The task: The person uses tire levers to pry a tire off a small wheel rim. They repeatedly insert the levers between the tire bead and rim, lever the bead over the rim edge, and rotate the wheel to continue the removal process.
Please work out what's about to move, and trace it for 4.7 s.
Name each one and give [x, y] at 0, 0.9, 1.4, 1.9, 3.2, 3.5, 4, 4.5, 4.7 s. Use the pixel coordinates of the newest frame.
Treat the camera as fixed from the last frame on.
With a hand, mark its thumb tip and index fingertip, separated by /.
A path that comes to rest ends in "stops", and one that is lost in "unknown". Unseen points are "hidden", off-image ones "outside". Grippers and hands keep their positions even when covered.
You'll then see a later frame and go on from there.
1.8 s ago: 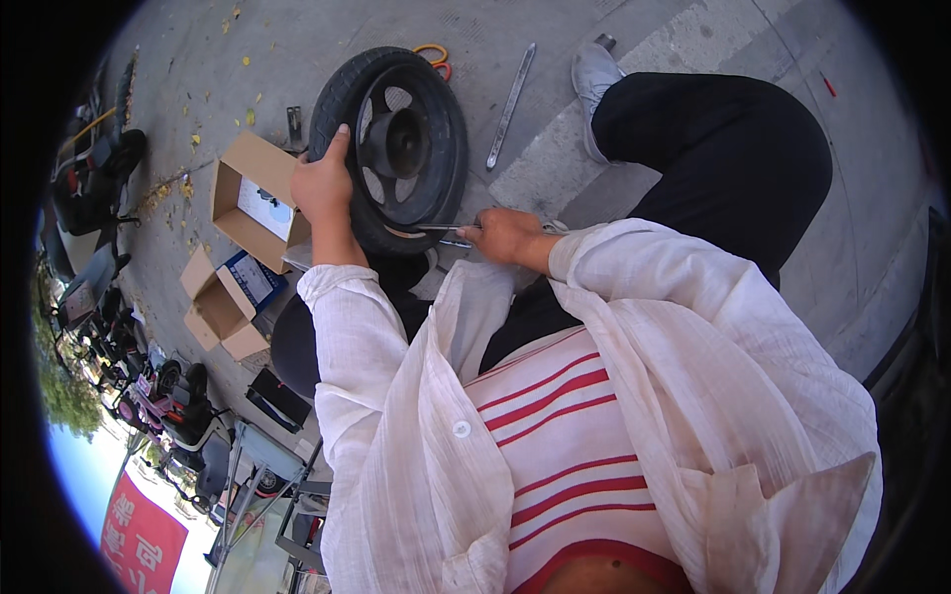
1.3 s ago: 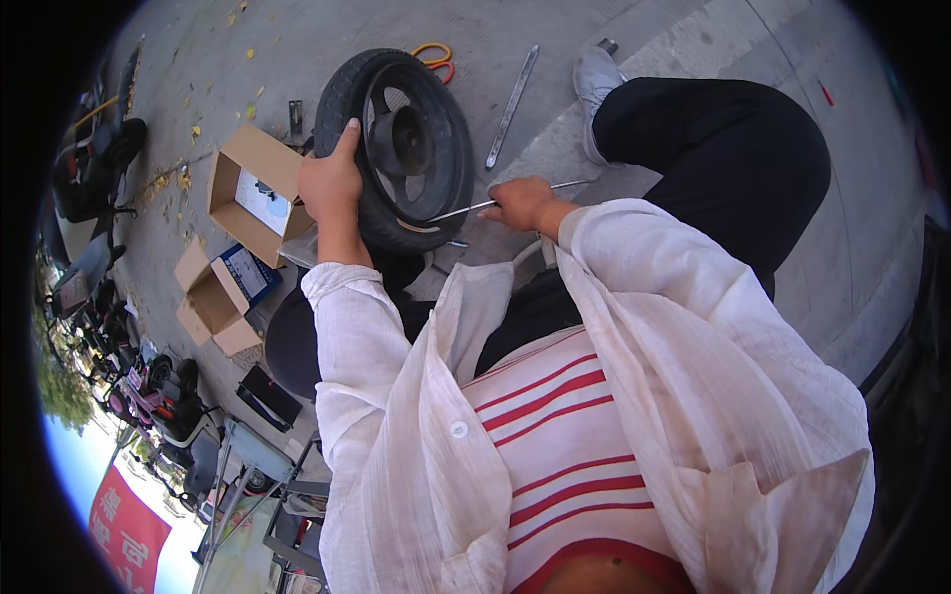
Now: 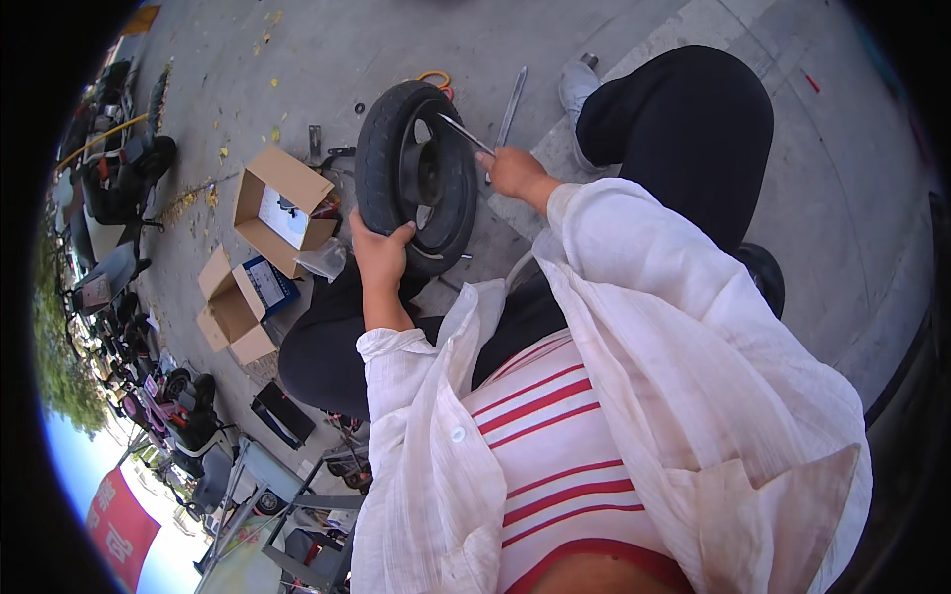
small wheel with black tire: [418, 175] [428, 158] [430, 150] [431, 151] [414, 152] stops
steel tire lever: [501, 159] [515, 169] [517, 180] [496, 173] [503, 212] [504, 214] [502, 189] [486, 164] [491, 171]
left hand: [407, 225]/[362, 204] [412, 194]/[374, 168] [423, 172]/[384, 157] [424, 172]/[381, 157] [386, 151]/[358, 161] [378, 146]/[356, 158] [380, 146]/[352, 154] [396, 161]/[365, 165] [394, 161]/[363, 167]
right hand: [477, 158]/[494, 167] [505, 180]/[513, 179] [512, 188]/[510, 189] [488, 192]/[486, 192] [486, 218]/[496, 216] [484, 220]/[494, 217] [479, 204]/[489, 195] [470, 192]/[478, 179] [471, 198]/[477, 185]

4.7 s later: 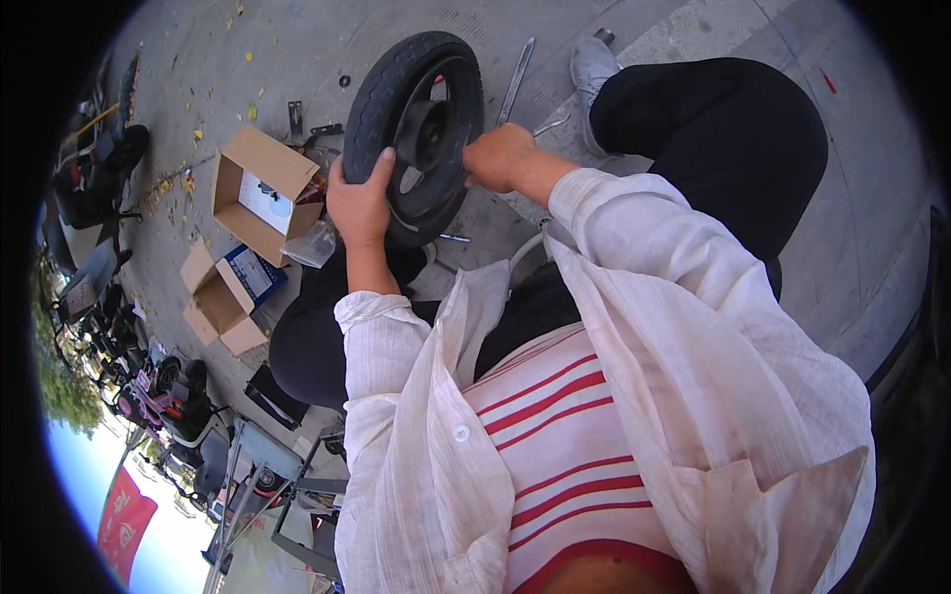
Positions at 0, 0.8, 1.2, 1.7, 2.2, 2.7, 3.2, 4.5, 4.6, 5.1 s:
small wheel with black tire: [415, 137] [401, 146] [413, 136] [433, 133] [438, 159] [436, 142] [439, 141] [450, 165] [449, 166] [427, 158]
steel tire lever: [498, 156] [492, 196] [491, 154] [553, 105] [496, 135] [483, 146] [524, 105] [499, 166] [499, 165] [507, 183]
left hand: [391, 150]/[354, 154] [329, 147]/[330, 158] [384, 132]/[356, 140] [448, 170]/[386, 154] [449, 196]/[396, 163] [459, 178]/[399, 146] [436, 182]/[398, 152] [438, 251]/[391, 201] [435, 249]/[390, 200] [408, 217]/[361, 189]
right hand: [476, 186]/[482, 170] [472, 202]/[486, 204] [474, 156]/[495, 168] [553, 85]/[530, 106] [473, 155]/[475, 157] [482, 133]/[456, 128] [522, 119]/[504, 77] [497, 187]/[499, 186] [496, 190]/[497, 188] [506, 196]/[506, 196]

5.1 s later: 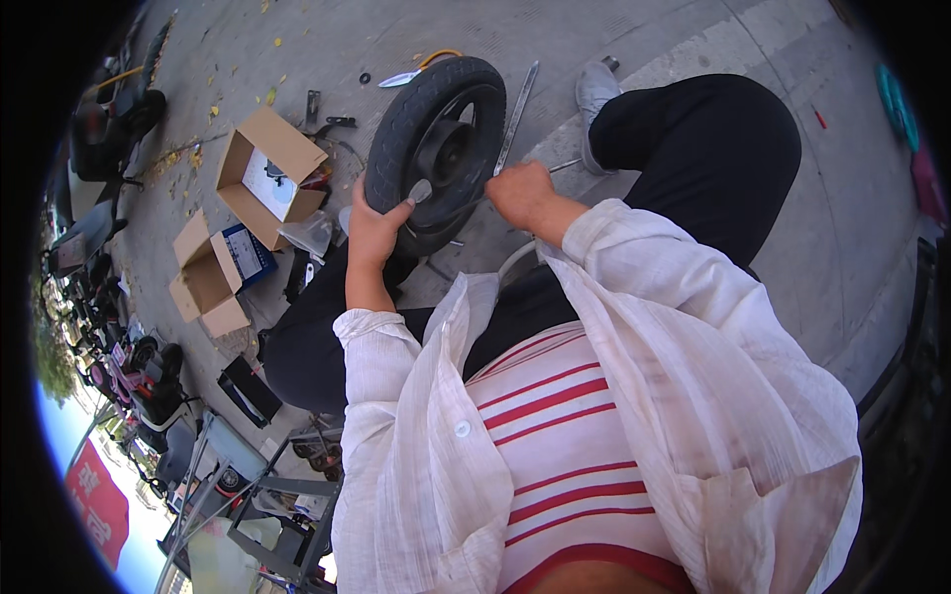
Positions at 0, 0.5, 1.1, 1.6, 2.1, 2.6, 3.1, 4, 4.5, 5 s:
small wheel with black tire: [437, 151] [423, 137] [445, 106] [446, 102] [434, 111] [447, 109] [475, 125] [437, 135] [449, 139] [451, 127]
steel tire lever: [508, 186] [517, 160] [539, 178] [520, 231] [544, 221] [557, 49] outside outside outside outside
left hand: [412, 203]/[370, 174] [408, 174]/[376, 163] [438, 114]/[398, 122] [431, 83]/[389, 112] [399, 89]/[368, 122] [426, 102]/[395, 117] [473, 173]/[408, 143] [404, 134]/[360, 132] [415, 128]/[379, 128] [427, 136]/[384, 111]
right hand: [506, 198]/[505, 199] [513, 169]/[521, 164] [534, 197]/[545, 184] [538, 259]/[540, 243] [547, 236]/[555, 229] [582, 91]/[573, 97] outside outside outside outside

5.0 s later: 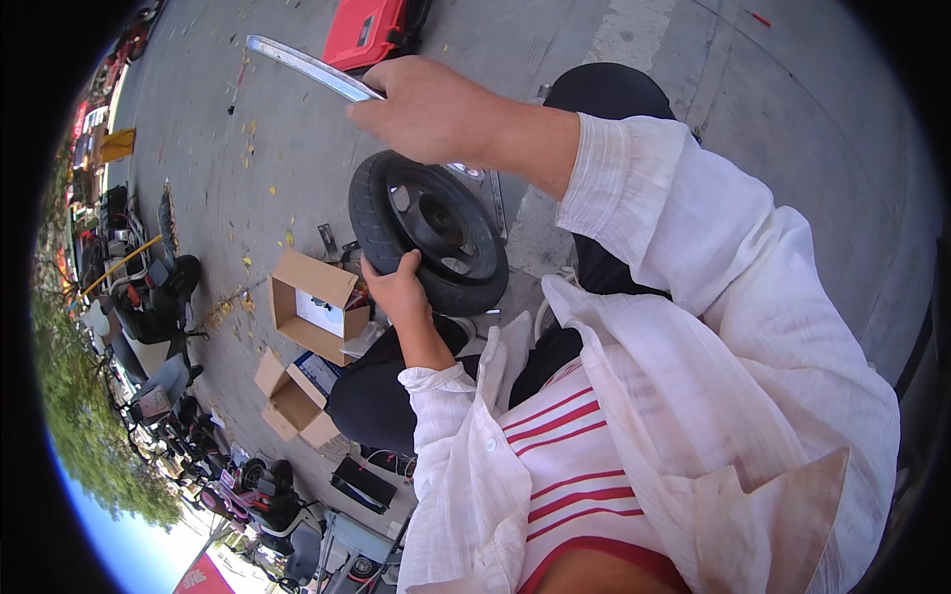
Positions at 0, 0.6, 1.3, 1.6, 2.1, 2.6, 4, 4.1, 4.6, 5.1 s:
small wheel with black tire: [429, 232] [396, 228] [396, 254] [396, 259] [399, 263] [411, 252] [410, 290] [409, 295] [416, 289] [423, 274]
steel tire lever: [361, 94] [377, 92] [375, 98] [381, 110] [382, 114] [375, 110] [402, 126] [411, 125] [404, 135] [350, 144]
left hand: [412, 251]/[374, 240] [380, 263]/[352, 272] [327, 261]/[321, 272] [356, 272]/[327, 279] [355, 273]/[337, 279] [333, 259]/[361, 251] [331, 284]/[364, 280] [331, 289]/[358, 282] [335, 298]/[354, 297] [396, 283]/[371, 279]
right hand: [355, 115]/[376, 117] [370, 120]/[393, 125] [372, 124]/[395, 133] [365, 127]/[402, 148] [384, 160]/[398, 146] [378, 150]/[385, 151] [423, 167]/[445, 167] [440, 161]/[462, 167] [408, 174]/[435, 175] [345, 164]/[351, 161]

